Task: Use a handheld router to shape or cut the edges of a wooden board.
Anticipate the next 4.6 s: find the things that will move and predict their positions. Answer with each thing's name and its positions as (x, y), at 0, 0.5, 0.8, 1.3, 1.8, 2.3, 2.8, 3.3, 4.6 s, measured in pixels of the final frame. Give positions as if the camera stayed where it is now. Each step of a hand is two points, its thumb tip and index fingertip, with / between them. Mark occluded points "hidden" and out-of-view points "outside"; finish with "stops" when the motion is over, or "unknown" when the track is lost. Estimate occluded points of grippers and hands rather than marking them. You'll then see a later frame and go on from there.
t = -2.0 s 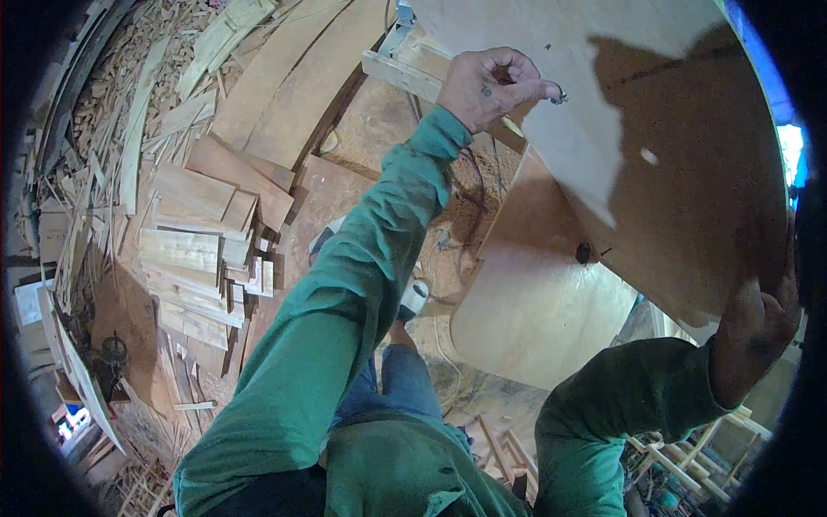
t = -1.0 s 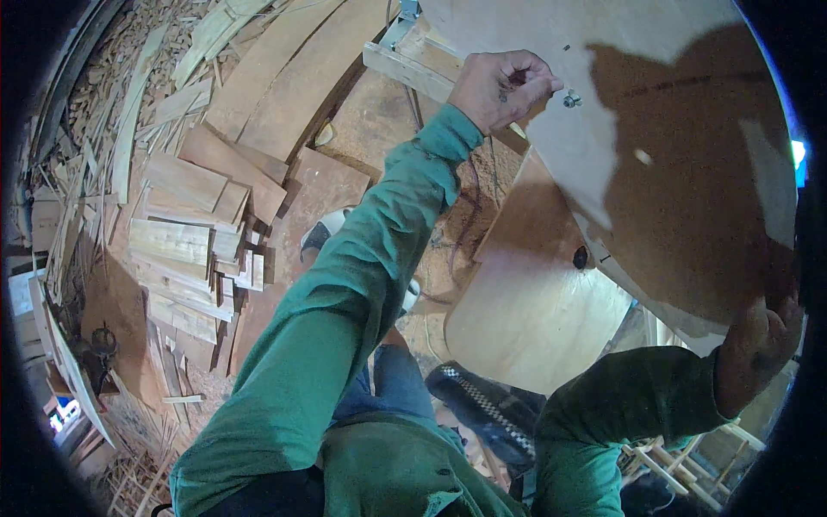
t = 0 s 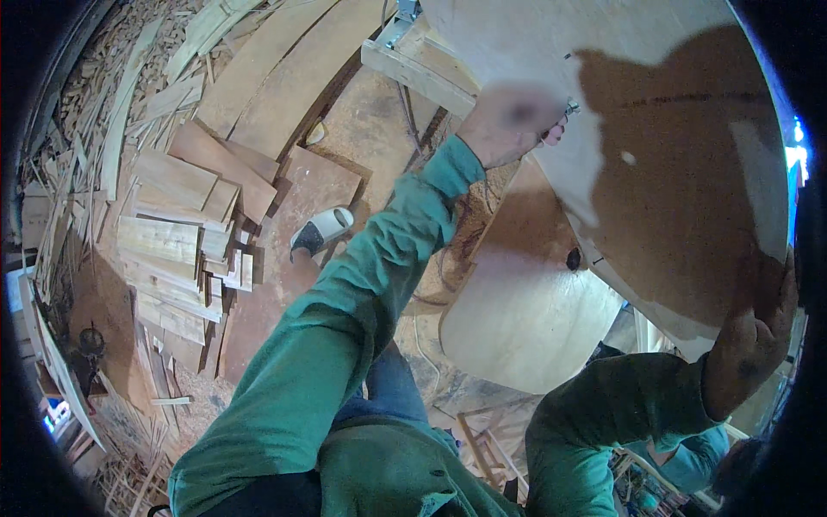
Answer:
plywood base board: (640, 149) (640, 147) (640, 148) (638, 148) (636, 151) (626, 146) (553, 103) (420, 204) (377, 200)
red electric router: hidden hidden hidden hidden hidden hidden (698, 113) (566, 147) (426, 196)
left hand: (551, 113)/(558, 128) (562, 119)/(564, 134) (560, 111)/(566, 141) (554, 118)/(558, 124) (550, 115)/(558, 136) (488, 76)/(496, 69) (614, 116)/(551, 62) (354, 239)/(414, 202) (367, 261)/(375, 247)
right hand: (747, 295)/(778, 255) (736, 305)/(783, 253) (741, 300)/(785, 254) (735, 306)/(778, 256) (739, 311)/(775, 251) (732, 299)/(760, 260) (653, 352)/(695, 316) (636, 390)/(662, 358) (403, 103)/(437, 111)

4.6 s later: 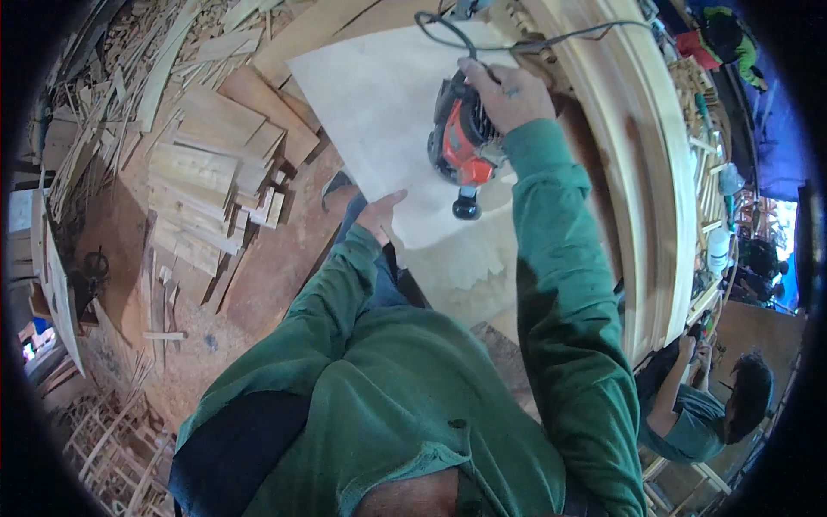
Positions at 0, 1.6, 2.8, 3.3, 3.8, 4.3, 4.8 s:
plywood base board: (411, 162) (435, 193) (435, 193) (435, 193) (445, 182) (438, 185) (430, 181)
red electric router: (468, 136) (472, 132) (467, 134) (465, 136) (429, 130) (434, 124) (503, 93)
left hand: (399, 202)/(407, 193) (476, 74)/(460, 55) (452, 72)/(450, 55) (457, 70)/(456, 55) (333, 120)/(305, 106) (330, 136)/(339, 137) (330, 105)/(342, 97)
right hand: (465, 67)/(483, 81) (510, 77)/(498, 74) (481, 112)/(473, 89) (500, 125)/(498, 110) (534, 293)/(542, 290) (464, 314)/(473, 318) (489, 317)/(498, 323)

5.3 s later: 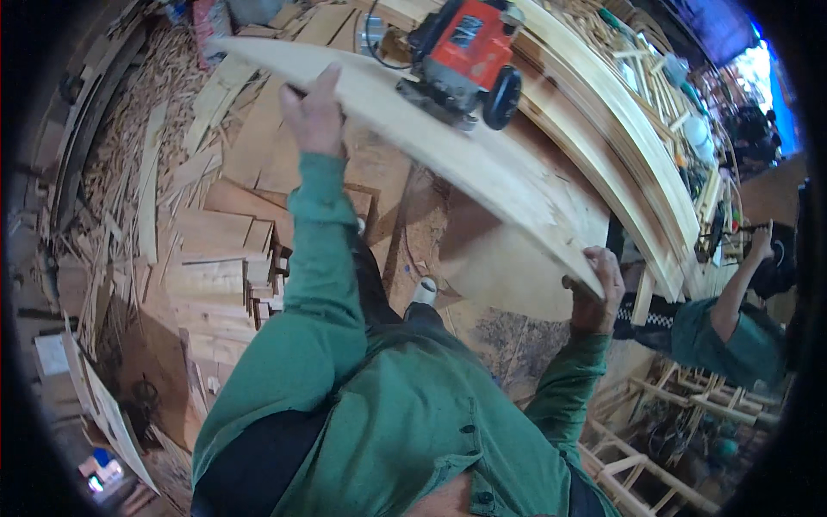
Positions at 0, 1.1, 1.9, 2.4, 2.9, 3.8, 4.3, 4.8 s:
plywood base board: (446, 155) (554, 98) (573, 101) (562, 100) (541, 102) (537, 96) (537, 110) (517, 136)
red electric router: (465, 54) hidden hidden hidden (452, 10) (488, 21) (495, 26) (504, 26)
left hand: (335, 65)/(314, 70) (398, 1)/outside (467, 82)/(469, 87) (445, 88)/(440, 82) (360, 40)/(322, 4) outside outside outside
right hand: (605, 255)/(590, 253) (631, 115)/(633, 108) (637, 127)/(634, 112) (622, 125)/(627, 120) (609, 143)/(617, 140) (601, 133)/(598, 118) (654, 206)/(659, 191) (610, 227)/(633, 214)

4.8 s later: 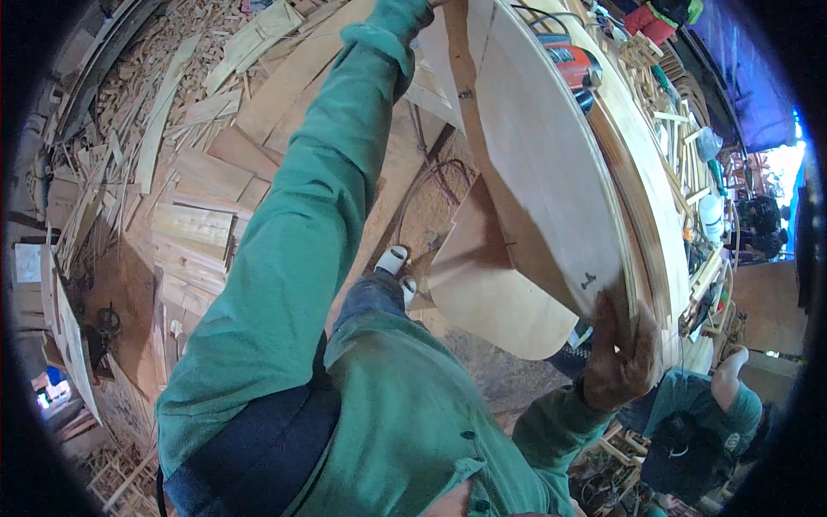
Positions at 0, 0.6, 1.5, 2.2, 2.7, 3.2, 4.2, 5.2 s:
plywood base board: (536, 168) (515, 159) (495, 154) (423, 181) (404, 200) (368, 195) (368, 211) (415, 179)
red electric router: (569, 67) (547, 63) (534, 72) (499, 76) (486, 78) (447, 81) (409, 125) (386, 159)
left hand: outside outside outside outside outside (297, 6)/outside (263, 159)/(272, 153) (362, 147)/(337, 107)
right hand: (605, 303)/(633, 299) (628, 381)/(612, 282) (581, 31)/(567, 39) (540, 29)/(539, 40) (542, 6)/(525, 14) (518, 55)/(501, 52) (467, 85)/(439, 80) (358, 129)/(359, 121)

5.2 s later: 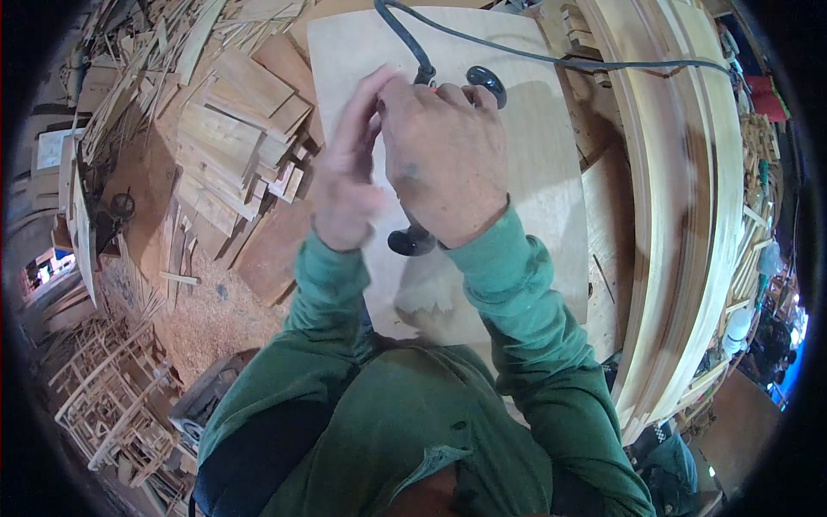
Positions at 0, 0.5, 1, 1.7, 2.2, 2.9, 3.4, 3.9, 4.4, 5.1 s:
plywood base board: (465, 181) (465, 181) (465, 181) (465, 181) (465, 181) (465, 181) (443, 188) (423, 193) (448, 245) (626, 236)
red electric router: (426, 181) (425, 187) (428, 205) (451, 169) (451, 167) (452, 168) (439, 149) (462, 180) (550, 123) (707, 108)
left hand: (384, 184)/(380, 74) (396, 153)/(401, 67) (471, 87)/(458, 61) (472, 100)/(449, 46) (464, 98)/(448, 59) (476, 99)/(460, 57) (333, 154)/(334, 144) (338, 195)/(349, 186) (336, 207)/(350, 170) (512, 208)/(554, 125)
right hand: (398, 123)/(404, 110) (405, 131)/(399, 104) (416, 149)/(425, 106) (466, 118)/(455, 98) (468, 116)/(457, 93) (482, 108)/(467, 98) (502, 96)/(475, 92) (463, 148)/(496, 83) (643, 72)/(643, 37) (732, 68)/(724, 51)

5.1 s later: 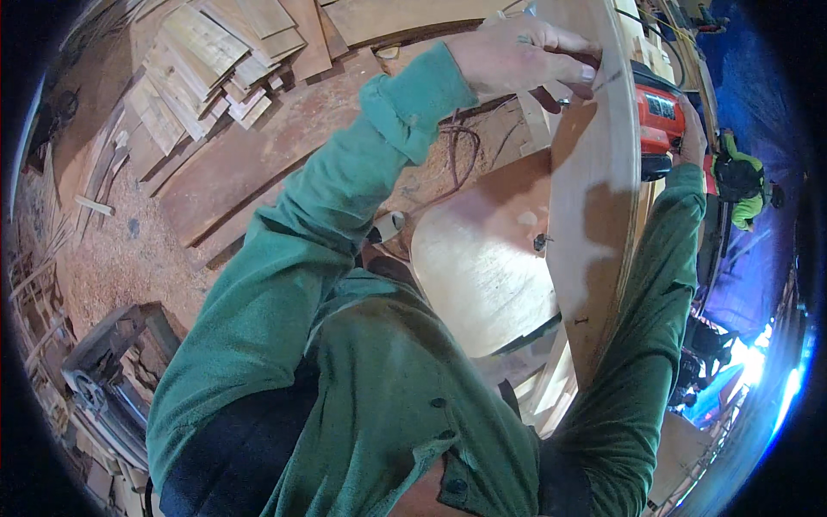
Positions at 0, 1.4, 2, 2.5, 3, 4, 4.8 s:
plywood base board: (594, 181) (613, 202) (617, 210) (614, 208) (607, 199) (607, 184) (482, 185)
red electric router: (656, 123) (681, 122) (690, 126) (686, 122) (676, 122) (673, 111) (585, 90)
left hand: (590, 80)/(600, 64) (562, 105)/(564, 106) (567, 111)/(569, 109) (565, 112)/(560, 98) (569, 104)/(561, 102) (565, 96)/(561, 97) (503, 35)/(509, 37)
right hand: (682, 100)/(679, 93) (680, 107)/(677, 98) (690, 110)/(685, 102) (687, 106)/(680, 100) (689, 101)/(682, 99) (687, 100)/(679, 94) (653, 70)/(654, 60)

